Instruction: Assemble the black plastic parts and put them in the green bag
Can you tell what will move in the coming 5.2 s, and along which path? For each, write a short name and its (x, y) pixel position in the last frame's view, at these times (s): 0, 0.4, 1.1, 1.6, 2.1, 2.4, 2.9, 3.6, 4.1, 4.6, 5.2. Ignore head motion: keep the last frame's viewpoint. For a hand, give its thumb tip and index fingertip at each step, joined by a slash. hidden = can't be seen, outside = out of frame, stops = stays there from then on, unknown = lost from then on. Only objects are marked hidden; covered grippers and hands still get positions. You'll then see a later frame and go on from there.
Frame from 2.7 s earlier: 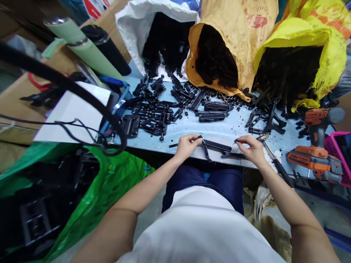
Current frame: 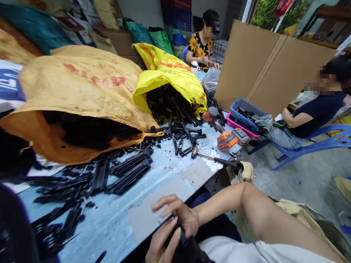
black plastic folding arm assembly: (184, 241) (137, 186) (118, 188) stops
black plastic folding arm assembly: hidden hidden (90, 134) (141, 189) (141, 200) (136, 201) (127, 211) (149, 199) (139, 207) (138, 211) (156, 194)
black forked plastic bar: hidden hidden hidden hidden hidden hidden hidden (179, 125) (175, 190) (171, 190) (182, 183)
right hand: (163, 239)/(154, 218) (153, 147)/(152, 147) (111, 139)/(116, 137) (157, 186)/(148, 178) (152, 187)/(144, 180) (157, 193)/(143, 184) (151, 204)/(139, 186) (185, 129)/(183, 133) (179, 190)/(182, 184) (174, 190)/(176, 185) (185, 183)/(186, 178)

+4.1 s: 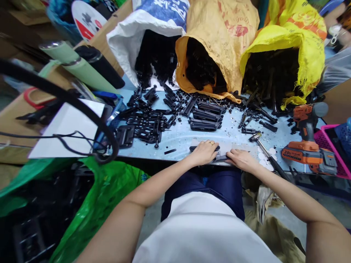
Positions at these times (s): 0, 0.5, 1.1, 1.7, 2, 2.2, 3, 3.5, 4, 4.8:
black plastic folding arm assembly: (205, 148) (203, 151) (218, 150) (218, 150) (212, 149) (212, 148) (214, 150) (225, 159) (224, 189) (208, 151)
black forked plastic bar: (224, 158) (223, 156) (231, 158) (238, 157) (238, 157) (238, 157) (229, 158) (235, 161) hidden hidden
left hand: (218, 153)/(218, 147) (218, 161)/(216, 150) (237, 118)/(239, 117) (225, 117)/(227, 115) (199, 140)/(197, 140) (201, 143)/(200, 143) (201, 147)/(203, 140) (223, 153)/(214, 153) unknown
right hand: (225, 160)/(229, 158) (225, 158)/(226, 155) (232, 159)/(234, 156) (259, 121)/(256, 120) (253, 125)/(251, 123) (247, 127)/(246, 126) (228, 156)/(224, 152) (235, 166)/(245, 161) (222, 166)/(212, 153) (217, 88)/(215, 84)

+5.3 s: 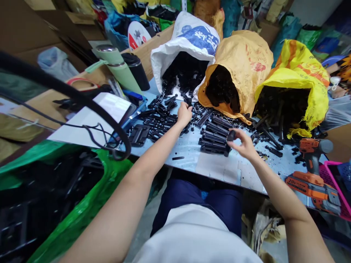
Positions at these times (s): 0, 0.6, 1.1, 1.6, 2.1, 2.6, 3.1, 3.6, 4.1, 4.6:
black plastic folding arm assembly: (230, 139) (231, 163) (231, 161) (220, 167) (214, 162) (207, 163) (206, 164) (218, 161) stops
black forked plastic bar: hidden hidden hidden hidden (262, 141) (239, 177) (243, 175) (236, 173) (242, 174) (242, 174)
left hand: (191, 109)/(188, 105) (222, 160)/(225, 152) (223, 161)/(226, 151) (213, 163)/(217, 151) (214, 163)/(218, 160) (221, 179)/(220, 164) (219, 171)/(219, 162) (199, 126)/(201, 123) (200, 135)/(201, 132) (205, 155)/(206, 152)
right hand: (227, 140)/(226, 130) (234, 157)/(228, 146) (230, 164)/(226, 149) (226, 155)/(223, 146) (255, 148)/(256, 145) (228, 177)/(231, 174) (228, 171)/(230, 168) (234, 174)/(237, 170) (249, 136)/(246, 135) (243, 134)/(242, 133)

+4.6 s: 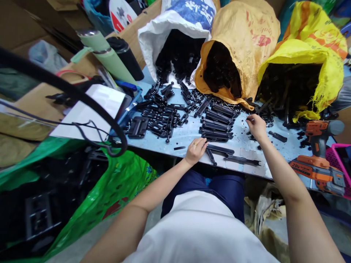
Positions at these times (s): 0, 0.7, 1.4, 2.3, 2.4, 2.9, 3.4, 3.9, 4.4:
black plastic folding arm assembly: (220, 149) (221, 150) (222, 150) (220, 150) (220, 150) (220, 149) (225, 148) (228, 147) (224, 156)
black forked plastic bar: (242, 160) (242, 160) (236, 159) (236, 155) (236, 155) (235, 156) (237, 159) (234, 162) (234, 160)
left hand: (207, 143)/(207, 140) (207, 150)/(211, 147) (214, 153)/(217, 148) (229, 163)/(226, 159) (228, 163)/(226, 157) (227, 161)/(225, 153) (230, 171)/(231, 154) (228, 169)/(232, 155) (219, 162)/(219, 150)
right hand: (246, 121)/(245, 119) (236, 150)/(235, 153) (234, 157)/(229, 153) (234, 159)/(237, 158) (234, 160)/(237, 159) (234, 161)/(237, 159) (239, 159)/(235, 167) (240, 158)/(236, 167) (233, 162)/(239, 158)

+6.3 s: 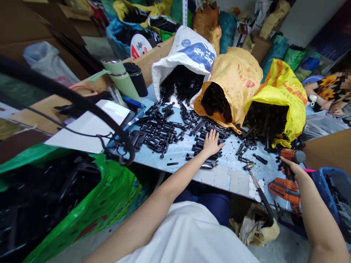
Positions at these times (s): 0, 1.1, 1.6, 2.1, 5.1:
orange and grey cordless drill: (289, 180) (228, 112) (223, 119) (216, 127) (242, 143)
left hand: (224, 143)/(218, 134) (226, 148)/(221, 136) (227, 147)/(221, 135) (223, 164)/(217, 148) (211, 169)/(209, 152)
right hand: (276, 155)/(282, 162) (220, 119)/(222, 119) unknown

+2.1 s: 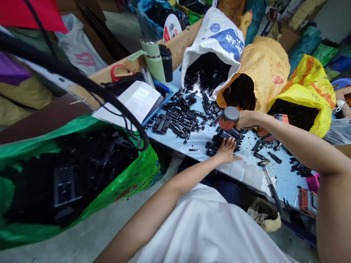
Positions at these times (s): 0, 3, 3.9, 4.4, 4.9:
orange and grey cordless drill: (250, 123) (276, 141) (275, 166) (317, 183) (332, 194)
left hand: (242, 159)/(235, 143) (229, 162)/(228, 146) (227, 162)/(228, 146) (228, 163)/(227, 148) (210, 151)/(209, 151)
right hand: (238, 130)/(239, 129) (257, 145)/(257, 144) (256, 166)/(254, 162) (297, 166)/(296, 168) (299, 148)/(303, 147)

